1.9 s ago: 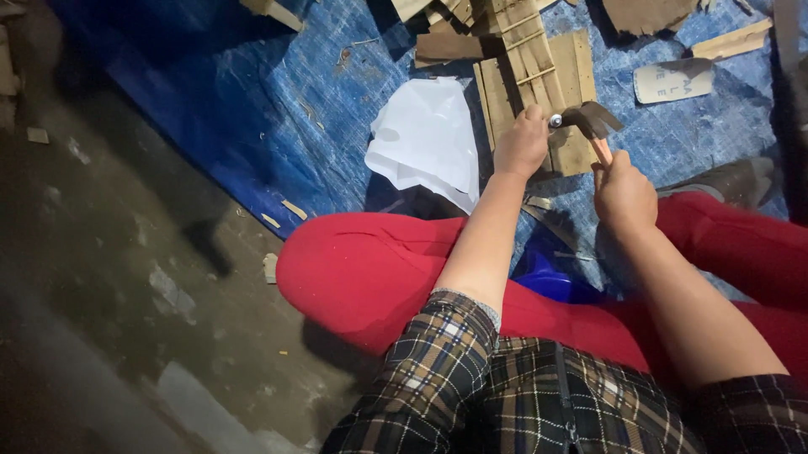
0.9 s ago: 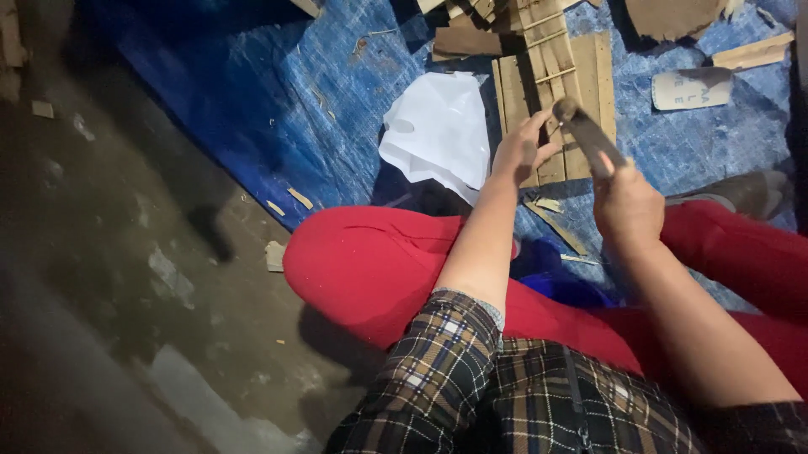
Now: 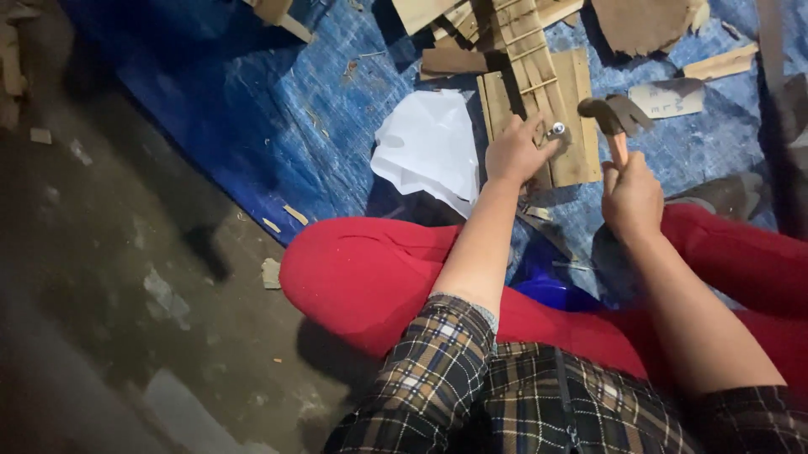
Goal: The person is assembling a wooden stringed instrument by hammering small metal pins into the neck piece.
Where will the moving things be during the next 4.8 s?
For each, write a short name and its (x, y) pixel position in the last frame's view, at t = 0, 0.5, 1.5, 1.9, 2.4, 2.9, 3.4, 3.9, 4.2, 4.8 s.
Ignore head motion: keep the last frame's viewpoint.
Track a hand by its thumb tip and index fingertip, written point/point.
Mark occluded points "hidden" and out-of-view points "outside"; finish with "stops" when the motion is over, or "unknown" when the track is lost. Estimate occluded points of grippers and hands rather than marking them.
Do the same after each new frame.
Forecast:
claw hammer: (619, 149) (610, 156) (598, 158) (595, 158) (597, 159) (593, 162) (646, 139) (627, 159) stops
left hand: (557, 141)/(541, 120) (555, 127)/(544, 118) (547, 125)/(538, 131) (539, 127)/(534, 131) (556, 134)/(543, 133) (547, 136)/(545, 132) (536, 144)/(526, 131) (530, 154)/(530, 118) stops
right hand: (606, 164)/(625, 171) (602, 172)/(617, 179) (594, 177)/(609, 180) (591, 179)/(608, 181) (593, 179)/(608, 182) (589, 182)/(604, 182) (632, 162)/(646, 152) (545, 136)/(550, 132) (531, 133)/(540, 135) (531, 134)/(540, 136)

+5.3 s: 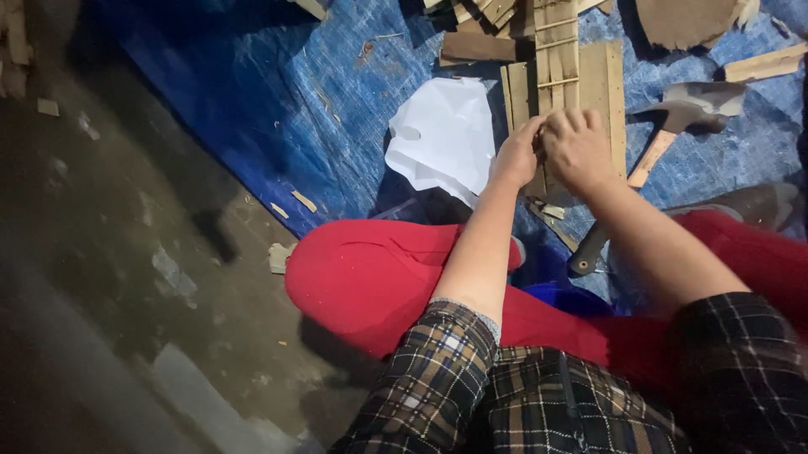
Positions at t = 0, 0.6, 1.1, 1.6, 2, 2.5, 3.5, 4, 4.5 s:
wooden fretted instrument neck: (558, 68) (554, 72) (553, 73) (551, 73) (552, 72) (543, 51) (537, 65) (547, 73) (549, 77)
left hand: (533, 151)/(547, 116) (540, 156)/(545, 124) (536, 155)/(550, 121) (533, 157)/(543, 122) (536, 156)/(550, 120) (537, 161)/(547, 126) (520, 147)/(535, 124) (513, 142)/(527, 126) (540, 142)/(532, 128)
right hand: (548, 143)/(551, 141) (547, 141)/(551, 140) (553, 130)/(564, 132) (550, 126)/(561, 130) (548, 141)/(559, 142) (536, 150)/(545, 149) (574, 162)/(580, 133) (561, 151)/(579, 129) (563, 152)/(582, 133)

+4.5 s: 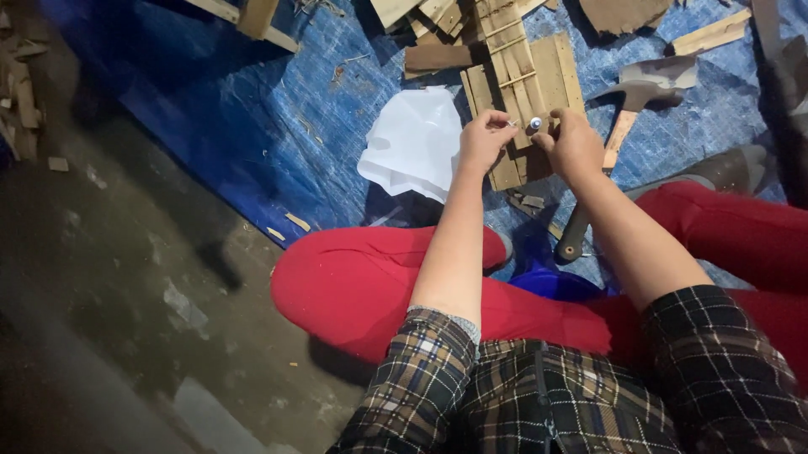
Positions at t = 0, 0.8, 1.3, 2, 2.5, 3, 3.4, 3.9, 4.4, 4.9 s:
claw hammer: (617, 139) (617, 139) (617, 139) (623, 122) (634, 102) (555, 142) (550, 143) (551, 141) (552, 145) (568, 140)
small metal pin: (510, 125) (518, 129) (526, 126) (524, 122) (525, 120) (515, 121) (516, 120) (519, 119) (523, 118) (526, 117)
left hand: (516, 130)/(507, 118) (517, 135)/(520, 123) (528, 134)/(527, 120) (524, 128)/(525, 113) (525, 127)/(526, 113) (518, 128)/(518, 117) (520, 129)/(517, 119) (518, 130)/(498, 114) (519, 142)/(519, 111) (523, 139)/(517, 102)
right hand: (537, 137)/(554, 115) (539, 135)/(555, 116) (540, 136)/(556, 117) (595, 140)/(637, 122) (621, 114)/(629, 108) (556, 160)/(568, 146) (554, 155)/(570, 154) (554, 154)/(569, 155) (558, 154)/(573, 153) (567, 157)/(580, 163)

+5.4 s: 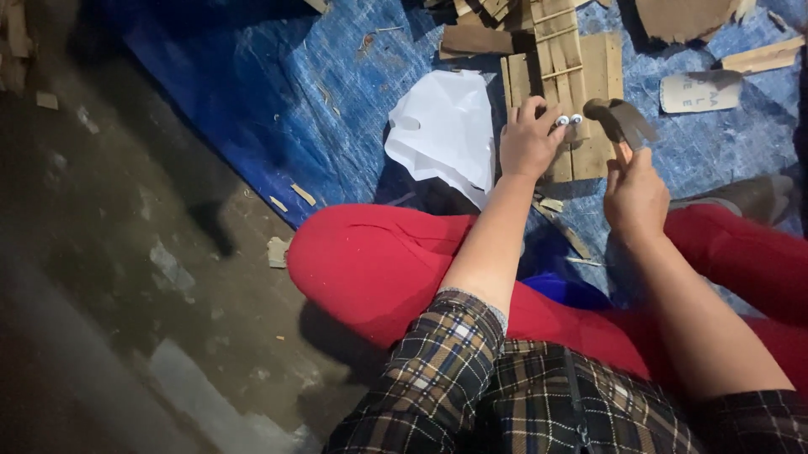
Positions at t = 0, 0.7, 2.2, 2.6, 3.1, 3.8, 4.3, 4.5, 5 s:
claw hammer: (624, 151) (598, 155) (624, 151) (621, 148) (629, 145) (602, 145) (709, 144) (693, 144) (643, 159)
wooden fretted instrument neck: (561, 62) (567, 62) (559, 59) (574, 57) (570, 57) (571, 41) (568, 53) stops
small metal pin: (562, 121) hidden (564, 121) (570, 117) (577, 112) stops
left hand: (560, 129)/(561, 108) (562, 147)/(561, 112) (567, 136)/(563, 118) (558, 130)/(552, 90) (539, 124)/(559, 96) (538, 129)/(560, 97) (538, 126)/(547, 100) (533, 116)/(544, 100) (426, 183)/(432, 185)
right hand: (614, 168)/(633, 167) (602, 168)/(614, 166) (611, 165)/(630, 163) (608, 162)/(627, 160) (615, 166)/(624, 139) (602, 167)/(608, 160) (685, 160)/(709, 147) (667, 157)/(698, 141) (473, 204)/(464, 195)

